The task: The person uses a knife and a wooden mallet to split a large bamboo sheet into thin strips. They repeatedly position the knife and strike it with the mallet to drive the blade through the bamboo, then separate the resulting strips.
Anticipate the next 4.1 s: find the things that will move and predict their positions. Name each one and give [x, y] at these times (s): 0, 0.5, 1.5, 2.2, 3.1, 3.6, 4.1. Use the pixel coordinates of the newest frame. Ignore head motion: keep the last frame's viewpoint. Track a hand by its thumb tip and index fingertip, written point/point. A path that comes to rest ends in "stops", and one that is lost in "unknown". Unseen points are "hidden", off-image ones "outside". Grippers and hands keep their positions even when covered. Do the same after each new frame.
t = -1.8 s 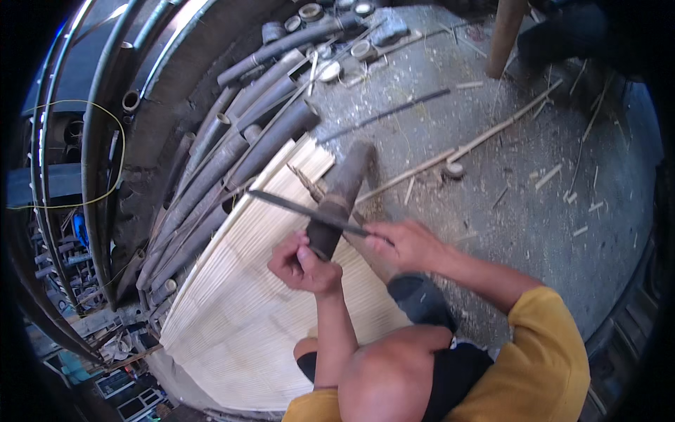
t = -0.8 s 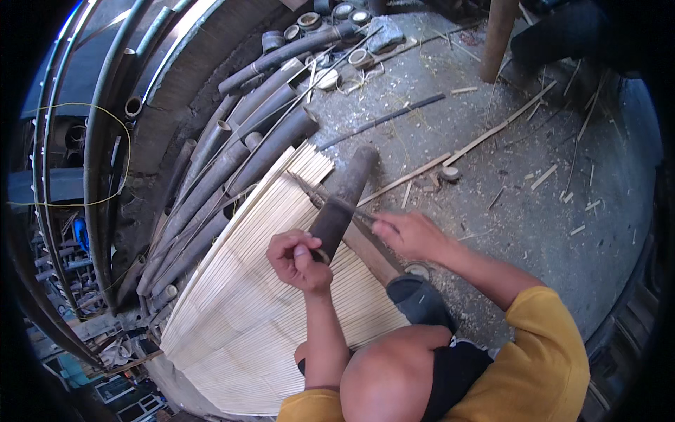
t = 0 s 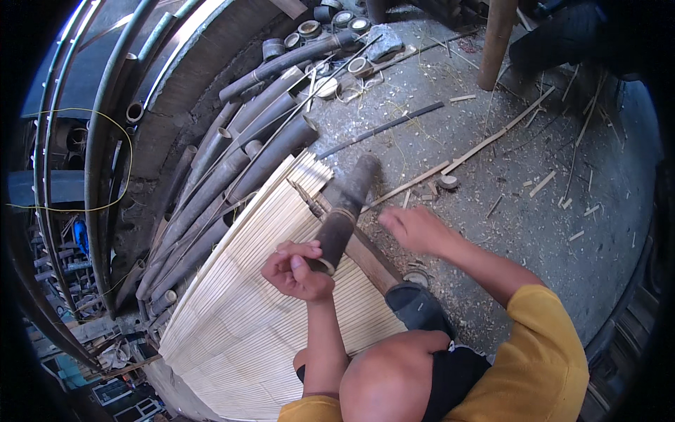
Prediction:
dark bamboo tube mallet: [346, 211] [351, 212] [329, 206] [347, 230] [364, 225] stops
large knife with black handle: [356, 197] [356, 212] [358, 203] [322, 260] [350, 231] [341, 243] [338, 241]
left hand: [294, 257]/[281, 249] [306, 259]/[301, 247] [247, 263]/[273, 243] [301, 273]/[298, 268] [347, 276]/[317, 271] [357, 281]/[314, 278] [361, 282]/[319, 278]
right hand: [379, 230]/[380, 227] [384, 236]/[382, 225] [379, 226]/[378, 229] [374, 286]/[371, 269] [397, 262]/[393, 250] [393, 258]/[389, 251] [393, 268]/[388, 256]

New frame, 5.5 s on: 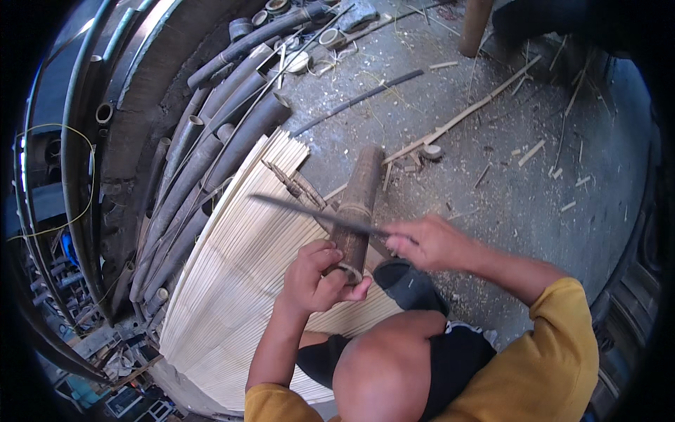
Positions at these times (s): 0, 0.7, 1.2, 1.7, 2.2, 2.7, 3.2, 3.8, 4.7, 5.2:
dark bamboo tube mallet: [356, 208] [362, 209] [360, 199] [349, 203] [360, 202] [367, 202] [374, 214] [376, 208] [366, 208] [340, 212]
large knife with black handle: [332, 218] [333, 226] [361, 175] [360, 181] [360, 196] [358, 204] [352, 228] [377, 186] [427, 176] [441, 157]
left hand: [367, 275]/[340, 277] [363, 289]/[345, 291] [352, 263]/[344, 247] [315, 250]/[301, 242] [324, 250]/[315, 246] [337, 252]/[309, 261] [364, 267]/[328, 274] [372, 267]/[343, 273] [370, 269]/[346, 251] [318, 285]/[335, 265]
right hand: [391, 241]/[388, 232] [396, 237]/[392, 227] [403, 203]/[403, 200] [390, 207]/[390, 199] [394, 217]/[392, 211] [398, 215]/[397, 206] [406, 240]/[406, 234] [413, 213]/[415, 210] [436, 192]/[434, 185] [367, 231]/[366, 214]

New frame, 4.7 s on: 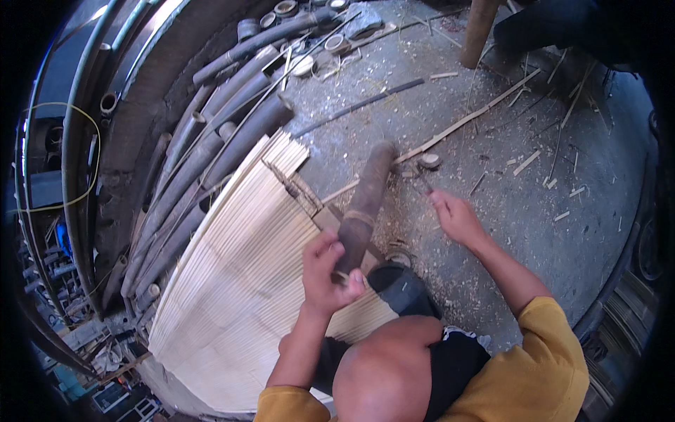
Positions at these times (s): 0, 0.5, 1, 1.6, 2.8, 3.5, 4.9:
dark bamboo tube mallet: [364, 209] [335, 217] [334, 207] [518, 333] [497, 254] [499, 250] [502, 269]
large knife with black handle: [424, 181] [438, 164] [438, 164] [438, 164] [438, 164] [444, 195] outside
pale flattened bamboo sheet: [247, 292] [247, 292] [247, 292] [247, 292] [247, 292] [247, 292] [263, 318]
left hand: [365, 269]/[343, 249] [313, 283]/[330, 265] [325, 281]/[303, 279] [359, 269]/[322, 263] [406, 228]/[379, 219] [446, 202]/[435, 198] [321, 417]/[303, 398]
right hand: [432, 198]/[431, 191] [363, 233]/[363, 217] [357, 230]/[365, 207] [512, 339]/[527, 325] [489, 286]/[508, 268] [496, 283]/[514, 260] [348, 286]/[352, 256]

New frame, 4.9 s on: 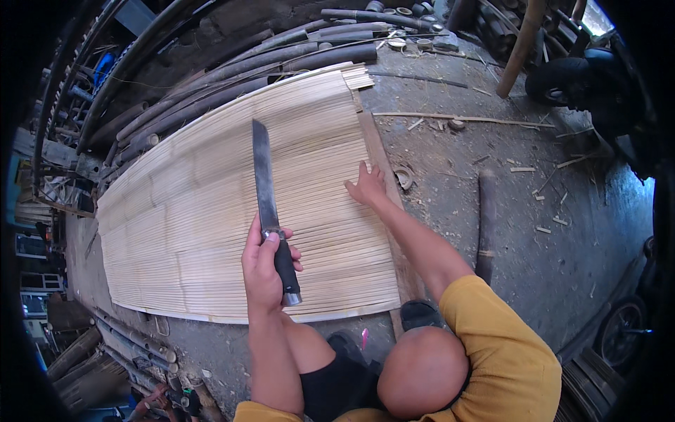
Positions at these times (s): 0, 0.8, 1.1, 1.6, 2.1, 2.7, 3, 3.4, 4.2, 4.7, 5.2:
dark bamboo tube mallet: [486, 227] [486, 227] [486, 227] [486, 227] [486, 227] [486, 227] [486, 227] [488, 224] [465, 214] [448, 207] [441, 205]
large knife with black handle: [269, 211] [278, 210] [279, 207] [268, 222] [247, 229] [254, 197] [309, 195] [376, 174] [369, 162] [376, 174] [372, 173]
left hand: [269, 233]/[262, 208] [270, 227]/[270, 207] [274, 226]/[276, 205] [271, 245]/[273, 221] [252, 257]/[256, 235] [261, 218]/[260, 202] [304, 213]/[299, 204] [378, 183]/[370, 175] [370, 169]/[366, 163] [376, 184]/[369, 177] [376, 187]/[368, 178]
right hand: [346, 184]/[363, 162] [368, 262]/[373, 268] [384, 281]/[390, 284] [335, 206]/[339, 177] [317, 166]/[321, 142] [327, 213]/[326, 187] [406, 210]/[416, 183] [475, 261]/[500, 241] [454, 242]/[470, 234] [438, 239]/[457, 225] [432, 239]/[449, 224]

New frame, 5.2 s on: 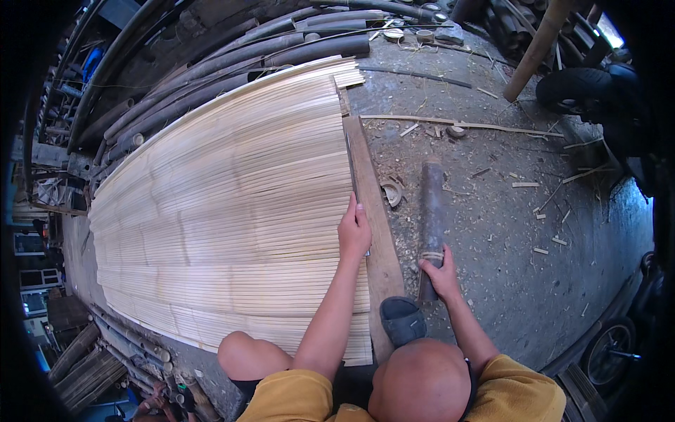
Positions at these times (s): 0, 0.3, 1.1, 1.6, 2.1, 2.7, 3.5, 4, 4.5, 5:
dark bamboo tube mallet: [432, 227] [422, 193] [388, 82] [375, 157] [450, 67] [365, 115] [354, 163] [419, 126] [580, 135] [399, 125]
large knife with black handle: [355, 194] [358, 195] [357, 196] [361, 209] [361, 212] [355, 216] [359, 226] [357, 229] [362, 239] [366, 233]
left hand: [361, 204]/[353, 192] [364, 207]/[356, 195] [362, 207]/[352, 194] [362, 220]/[357, 211] [366, 225]/[358, 214] [362, 224]/[353, 212] [360, 231]/[352, 220] [360, 237]/[354, 225] [368, 252]/[359, 239] [373, 247]/[363, 235]
right hand: [420, 261]/[441, 242] [421, 236]/[442, 204] [397, 148]/[415, 94] [405, 191]/[410, 149] [431, 123]/[448, 45] [389, 184]/[402, 131] [390, 217]/[388, 174] [413, 198]/[425, 153] [542, 142]/[559, 84] [408, 200]/[421, 141]

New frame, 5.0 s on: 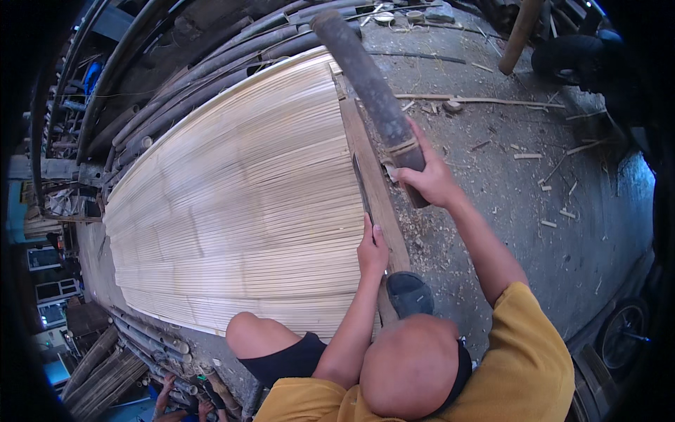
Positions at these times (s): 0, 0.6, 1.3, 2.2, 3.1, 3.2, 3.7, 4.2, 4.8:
dark bamboo tube mallet: [374, 100] [354, 159] [556, 85] [540, 84] [478, 79] [522, 98] [353, 122] [368, 190] [457, 122]
large knife with black handle: [367, 211] [363, 225] [368, 235] [368, 240] [370, 247] [370, 246] [369, 247] [372, 256] [375, 258]
left hand: [375, 224]/[365, 214] [365, 231]/[358, 219] [376, 248]/[369, 237] [376, 253]/[368, 241] [377, 263]/[370, 251] [378, 264]/[371, 252] [374, 258]/[368, 248] [378, 267]/[371, 256] [382, 274]/[375, 261]
right hand: [398, 172]/[406, 116] [392, 199]/[388, 156] [524, 117]/[527, 41] [516, 114]/[499, 39] [461, 123]/[456, 63] [480, 141]/[482, 82] [400, 193]/[398, 131] [408, 248]/[405, 206] [426, 215]/[462, 157]

